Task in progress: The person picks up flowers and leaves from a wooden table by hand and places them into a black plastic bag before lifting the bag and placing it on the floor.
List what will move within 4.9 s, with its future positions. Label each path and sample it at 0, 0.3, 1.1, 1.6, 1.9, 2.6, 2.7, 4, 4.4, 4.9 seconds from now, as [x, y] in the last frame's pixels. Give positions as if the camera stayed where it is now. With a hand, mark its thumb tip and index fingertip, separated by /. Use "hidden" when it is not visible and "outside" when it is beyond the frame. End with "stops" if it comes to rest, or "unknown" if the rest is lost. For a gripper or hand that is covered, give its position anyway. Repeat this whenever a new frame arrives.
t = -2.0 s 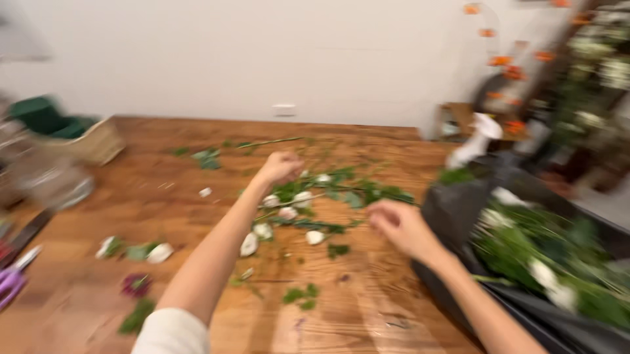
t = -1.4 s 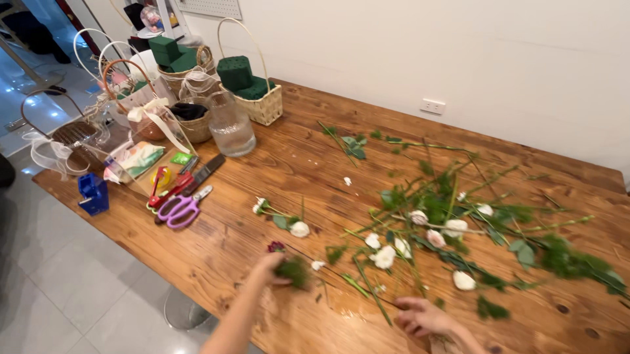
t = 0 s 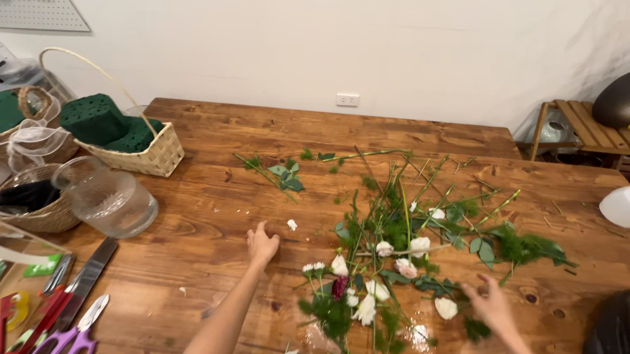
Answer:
large bunch of long stems, leaves and white flowers: [402, 236] [402, 236] [395, 240] [392, 248] [386, 253] [383, 250] [384, 251] [395, 272] [396, 274] [400, 284]
leafy green sprig: [276, 174] [276, 174] [324, 178] [321, 231] [269, 196] [414, 193] [420, 202] [401, 168] [464, 196] [441, 249]
left hand: [277, 234]/[271, 223] [288, 196]/[274, 183] [293, 208]/[303, 192] [293, 234]/[313, 231] [252, 207]/[267, 199] [371, 197]/[384, 193] [374, 204]/[389, 202] [392, 172]/[397, 166] [438, 194]/[448, 191] [415, 243]/[430, 246]
right hand: [458, 288]/[466, 281] [426, 278]/[424, 277] [480, 231]/[493, 216] [479, 285]/[464, 272] [512, 291]/[492, 283] [521, 281]/[526, 280] [524, 268]/[541, 272] [510, 260]/[532, 254] [513, 261]/[531, 254] [495, 292]/[504, 296]

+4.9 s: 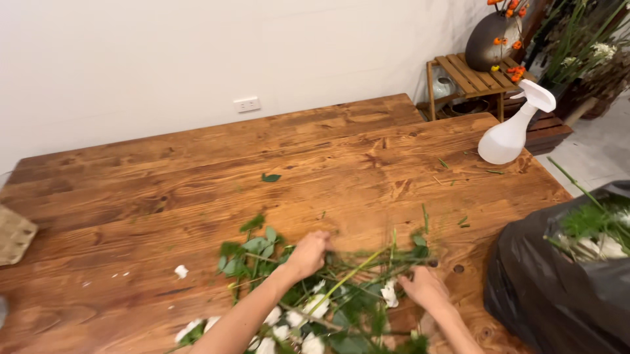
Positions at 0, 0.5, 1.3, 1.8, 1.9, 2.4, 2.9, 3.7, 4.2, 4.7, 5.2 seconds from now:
black plastic bag: [561, 273] [561, 273] [561, 273] [561, 273] [561, 273] [561, 273] [561, 273] [490, 283] [453, 280] [431, 264] [406, 260]
large bunch of long stems, leaves and white flowers: [325, 295] [312, 311] [301, 316] [310, 331] [316, 326] [319, 325] [304, 301] [210, 251] [164, 231] outside [517, 285]
left hand: [317, 255]/[333, 252] [290, 276]/[301, 273] [301, 278]/[289, 248] [333, 297]/[311, 260] [342, 315]/[323, 267] outside/[341, 286] [302, 322]/[295, 285] [235, 285]/[209, 251] [238, 349]/[198, 203] outside [472, 286]/[494, 250]
right hand: [403, 278]/[415, 277] [394, 341]/[418, 329] [322, 342]/[340, 341] unknown

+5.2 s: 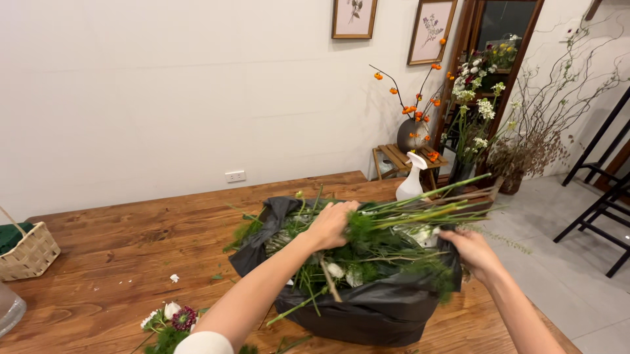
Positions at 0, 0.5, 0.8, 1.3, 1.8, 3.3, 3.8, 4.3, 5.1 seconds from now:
black plastic bag: [349, 273] [356, 278] [355, 276] [354, 274] [382, 272] [378, 266] [378, 268] [382, 265] [371, 268]
large bunch of long stems, leaves and white flowers: [369, 226] [363, 250] [367, 249] [362, 251] [357, 246] [343, 243] [355, 244] stops
small bunch of purple and white flowers with fern: [175, 325] [175, 325] [175, 325] [175, 325] [175, 325] [175, 325] [175, 325] [175, 325] [192, 335]
left hand: [350, 229]/[358, 210] [333, 254]/[348, 231] [341, 249]/[352, 228] [335, 245]/[350, 218] [292, 219]/[282, 214] [296, 285]/[296, 279] [284, 294]/[285, 285] [277, 299]/[268, 294] [169, 309]/[143, 322]
right hand: [435, 230]/[449, 231] [469, 214]/[453, 217] [453, 224]/[460, 237] [430, 216]/[441, 223] [291, 247]/[308, 214] [333, 273]/[321, 253] [319, 304]/[322, 295] [317, 278]/[324, 284] outside

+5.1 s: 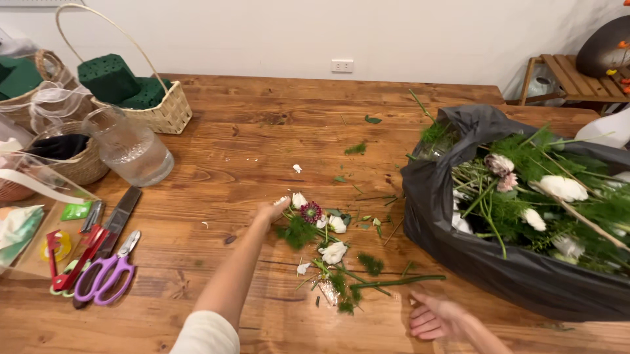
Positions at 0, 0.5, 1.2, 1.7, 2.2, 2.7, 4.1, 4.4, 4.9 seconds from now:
black plastic bag: [522, 216] [522, 216] [522, 216] [522, 216] [522, 216] [522, 216] [532, 214] [533, 218] [506, 205]
small bunch of purple and white flowers with fern: [315, 228] [341, 248] [343, 264] [345, 265] [336, 173] [625, 173] [525, 195] [518, 173] [523, 181]
left hand: [293, 197]/[267, 201] [347, 232]/[348, 217] [357, 278]/[364, 244] [351, 278]/[354, 246] [346, 180]/[350, 150] [587, 169]/outside [556, 212]/[539, 186] [544, 187]/[528, 158] [542, 110]/[531, 88]
right hand: [410, 287]/[415, 308] [364, 260]/[364, 256] [370, 269]/[360, 277] [385, 253]/[374, 259] [459, 250]/[441, 250] [619, 250]/[577, 242] [604, 79]/[557, 99] [559, 131]/[543, 119] [565, 96]/[543, 87]

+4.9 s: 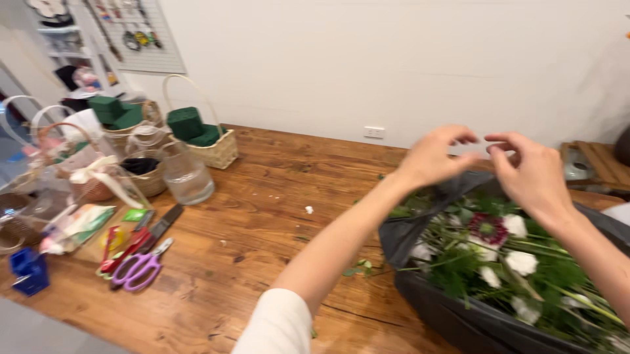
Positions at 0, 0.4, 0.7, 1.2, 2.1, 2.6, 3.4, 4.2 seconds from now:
black plastic bag: [512, 275] [512, 275] [512, 275] [512, 275] [512, 275] [512, 275] [512, 275] [529, 282]
handful of leaf and stem scraps: [295, 300] [295, 300] [295, 308] [302, 292] [358, 255] [348, 269] [481, 196] hidden
left hand: [475, 165]/[475, 150] [270, 248]/[271, 245] [282, 296]/[271, 288] [316, 314]/[304, 278] [372, 280]/[364, 254] [348, 273]/[355, 267] [507, 216]/[501, 185] [432, 170]/[428, 178]
right hand: [493, 156]/[482, 149] [330, 277]/[323, 268] [325, 322]/[331, 317] [360, 296]/[355, 288] [385, 276]/[387, 271] [400, 284]/[391, 289] [475, 290]/[459, 280] outside

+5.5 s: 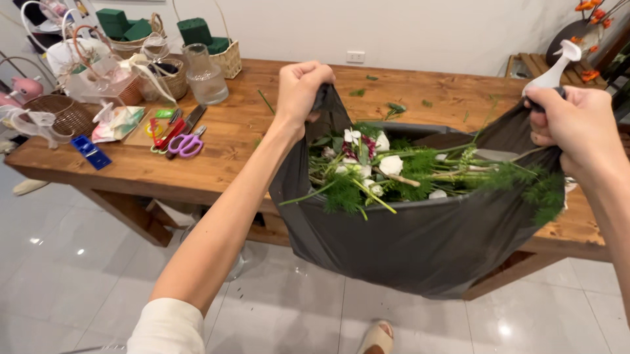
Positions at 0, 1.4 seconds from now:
black plastic bag: [418, 206] [369, 301]
left hand: [331, 75]/[317, 89] [330, 273]/[327, 273]
right hand: [530, 87]/[532, 108] [414, 285]/[419, 286]

